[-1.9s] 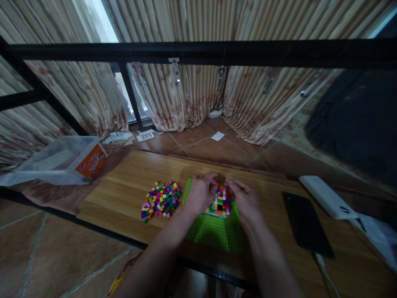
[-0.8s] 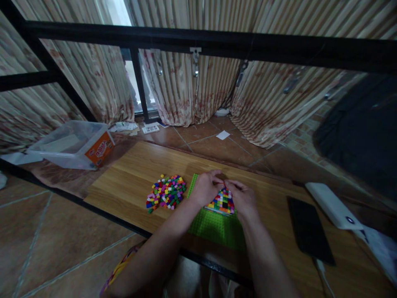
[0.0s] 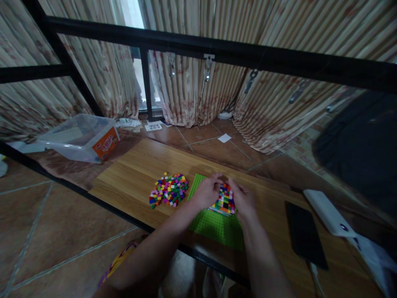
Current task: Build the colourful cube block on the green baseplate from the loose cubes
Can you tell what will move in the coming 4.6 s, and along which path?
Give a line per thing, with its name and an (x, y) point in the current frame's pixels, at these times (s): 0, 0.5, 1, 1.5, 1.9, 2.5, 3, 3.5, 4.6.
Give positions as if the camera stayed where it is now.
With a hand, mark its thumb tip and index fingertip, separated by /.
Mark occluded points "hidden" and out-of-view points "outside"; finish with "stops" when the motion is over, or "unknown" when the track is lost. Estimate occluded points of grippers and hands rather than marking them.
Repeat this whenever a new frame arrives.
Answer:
left hand: (219, 185)/(228, 182) (219, 186)/(226, 175) (220, 182)/(226, 178) (225, 182)/(229, 188) (224, 182)/(227, 189) (159, 172)/(166, 168) (164, 173)/(168, 174) (214, 183)/(218, 184) (218, 186)/(225, 186)
right hand: (229, 179)/(225, 184) (223, 182)/(222, 183) (238, 179)/(229, 183) (230, 183)/(228, 186) (231, 183)/(228, 186) (237, 183)/(236, 183) (244, 181)/(243, 182) (249, 183)/(245, 184) (221, 181)/(221, 181)

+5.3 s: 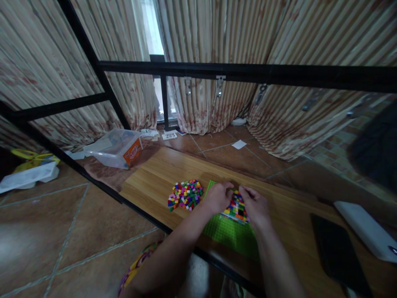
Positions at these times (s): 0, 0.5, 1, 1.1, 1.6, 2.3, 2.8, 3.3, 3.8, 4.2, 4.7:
left hand: (231, 192)/(236, 189) (192, 188)/(194, 188) (194, 189)/(195, 190) (198, 187)/(199, 189) (232, 189)/(233, 189) (235, 192)/(236, 191) (230, 192)/(238, 191) (231, 191)/(237, 192) (190, 190)/(196, 190) (185, 192)/(190, 192) (214, 184)/(216, 187)
right hand: (240, 186)/(238, 188) (250, 188)/(249, 188) (248, 186)/(246, 188) (249, 185)/(246, 187) (251, 186)/(248, 187) (240, 187)/(237, 187) (235, 188)/(232, 188) (235, 188)/(234, 189) (244, 188)/(243, 190) (242, 189)/(242, 190) (244, 186)/(242, 188)

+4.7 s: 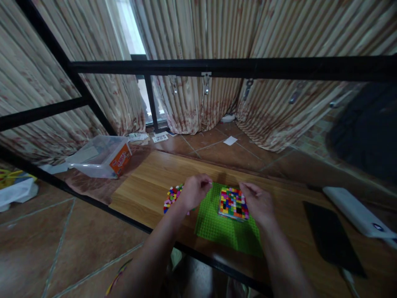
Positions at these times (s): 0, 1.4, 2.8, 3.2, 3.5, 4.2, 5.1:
magenta cube: hidden hidden hidden hidden hidden (209, 180) (220, 191)
yellow cube: hidden hidden hidden hidden hidden (213, 184) (224, 186)
left hand: (209, 184)/(213, 187) (224, 188)/(232, 176) (176, 196)/(176, 194) (176, 195)/(179, 194) (178, 189)/(180, 189) (210, 185)/(213, 178) (222, 185)/(219, 183)
right hand: (240, 183)/(238, 185) (230, 185)/(226, 186) (238, 185)/(237, 186) (241, 183)/(240, 184) (245, 183)/(243, 184) (218, 189)/(213, 183) (225, 187)/(221, 187)

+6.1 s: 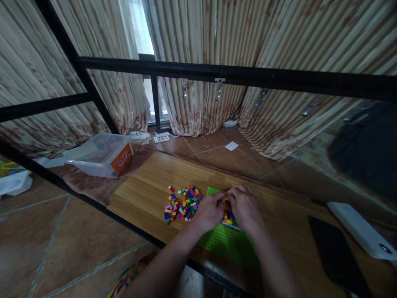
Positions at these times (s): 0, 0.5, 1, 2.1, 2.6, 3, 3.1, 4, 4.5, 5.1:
magenta cube: hidden hidden (218, 197) (220, 196) hidden hidden hidden (228, 196) (228, 198) hidden
red cube: (172, 190) (172, 190) (172, 190) (172, 190) (172, 190) (172, 190) (172, 190) (172, 190) (172, 190) (188, 190)
left hand: (221, 204)/(231, 197) (223, 204)/(234, 197) (220, 198)/(224, 195) (224, 199)/(220, 198) (227, 197)/(227, 196) (229, 199)/(229, 196) (227, 199)/(228, 195) (232, 203)/(230, 201) (234, 206)/(230, 201) (171, 185)/(167, 190)
right hand: (230, 195)/(226, 199) (232, 196)/(226, 199) (232, 196)/(227, 199) (248, 192)/(242, 191) (246, 194)/(240, 192) (243, 194)/(237, 191) (239, 194)/(231, 190) (240, 200)/(227, 197) (241, 202)/(227, 195) (254, 197)/(248, 192)

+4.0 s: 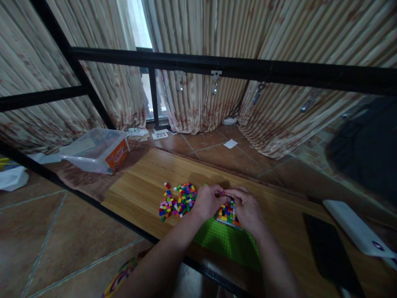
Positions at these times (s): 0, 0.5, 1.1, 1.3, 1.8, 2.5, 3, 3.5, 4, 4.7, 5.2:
red cube: (168, 186) (168, 186) (183, 186) (189, 186) (205, 186) (231, 192) (231, 191) (223, 192) hidden hidden hidden
left hand: (227, 199)/(226, 198) (230, 202)/(226, 198) (167, 182)/(163, 186) (170, 184)/(167, 184) (206, 181)/(204, 180) (235, 197)/(232, 193) (231, 196)/(231, 194) (222, 193)/(224, 194) (219, 193)/(219, 195) (219, 195)/(220, 198) (219, 196)/(221, 198)
right hand: (236, 197)/(223, 194) (236, 199)/(223, 192) (250, 194)/(244, 189) (248, 193)/(243, 189) (248, 190)/(244, 186) (235, 193)/(229, 189) (235, 193)/(229, 191) (237, 194)/(232, 193) (229, 195)/(226, 196) (228, 195)/(225, 197) (229, 198)/(223, 200)

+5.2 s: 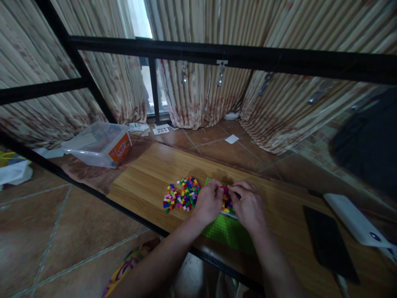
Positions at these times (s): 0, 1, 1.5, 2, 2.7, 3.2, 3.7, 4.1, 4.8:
white cube: hidden hidden hidden (220, 187) (221, 188) (225, 187) (231, 189) (236, 192) (233, 190)
left hand: (221, 189)/(224, 191) (229, 190)/(232, 191) (218, 187)/(219, 187) (220, 187)/(222, 189) (221, 189)/(224, 189) (226, 188)/(226, 186) (233, 190)/(230, 183) (218, 189)/(221, 180) (222, 192)/(229, 186)
right hand: (231, 191)/(225, 193) (232, 188)/(227, 188) (237, 190)/(235, 191) (231, 189)/(231, 191) (229, 189)/(228, 188) (234, 188)/(230, 186) (236, 189)/(232, 189) (238, 191)/(235, 193) (233, 190)/(232, 190)

